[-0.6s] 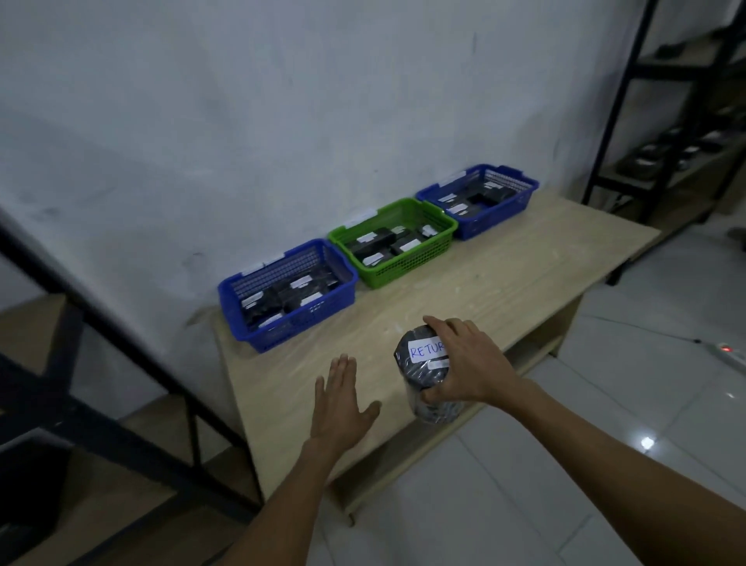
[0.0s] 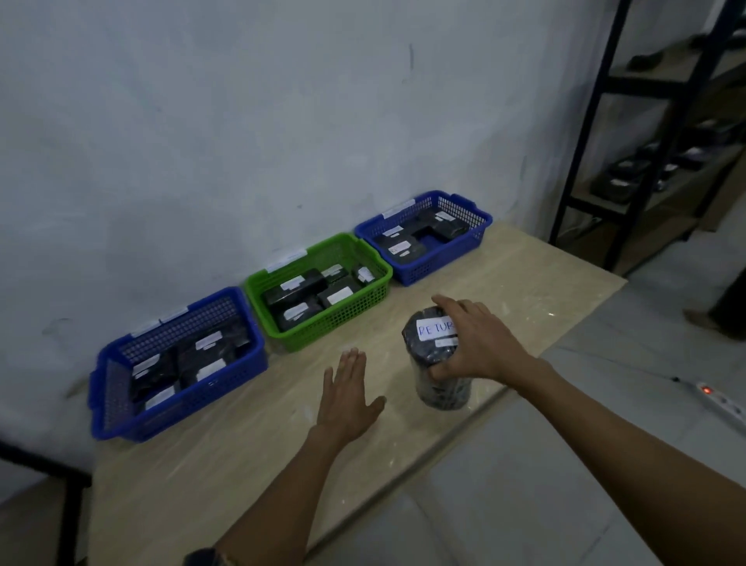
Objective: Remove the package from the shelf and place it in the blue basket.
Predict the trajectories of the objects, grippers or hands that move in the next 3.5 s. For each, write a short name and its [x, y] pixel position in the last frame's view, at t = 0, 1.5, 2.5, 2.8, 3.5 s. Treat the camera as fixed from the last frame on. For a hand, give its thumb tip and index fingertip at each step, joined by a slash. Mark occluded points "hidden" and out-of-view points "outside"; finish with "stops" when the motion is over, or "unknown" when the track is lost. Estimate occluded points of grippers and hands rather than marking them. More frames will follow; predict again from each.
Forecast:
black cylindrical package with RETURN label: [438, 356] [438, 208] [435, 219] stops
left hand: [383, 391]/[357, 346] [433, 250]/[405, 248] stops
right hand: [427, 370]/[433, 292] [435, 215]/[427, 187] [437, 229]/[423, 200] stops

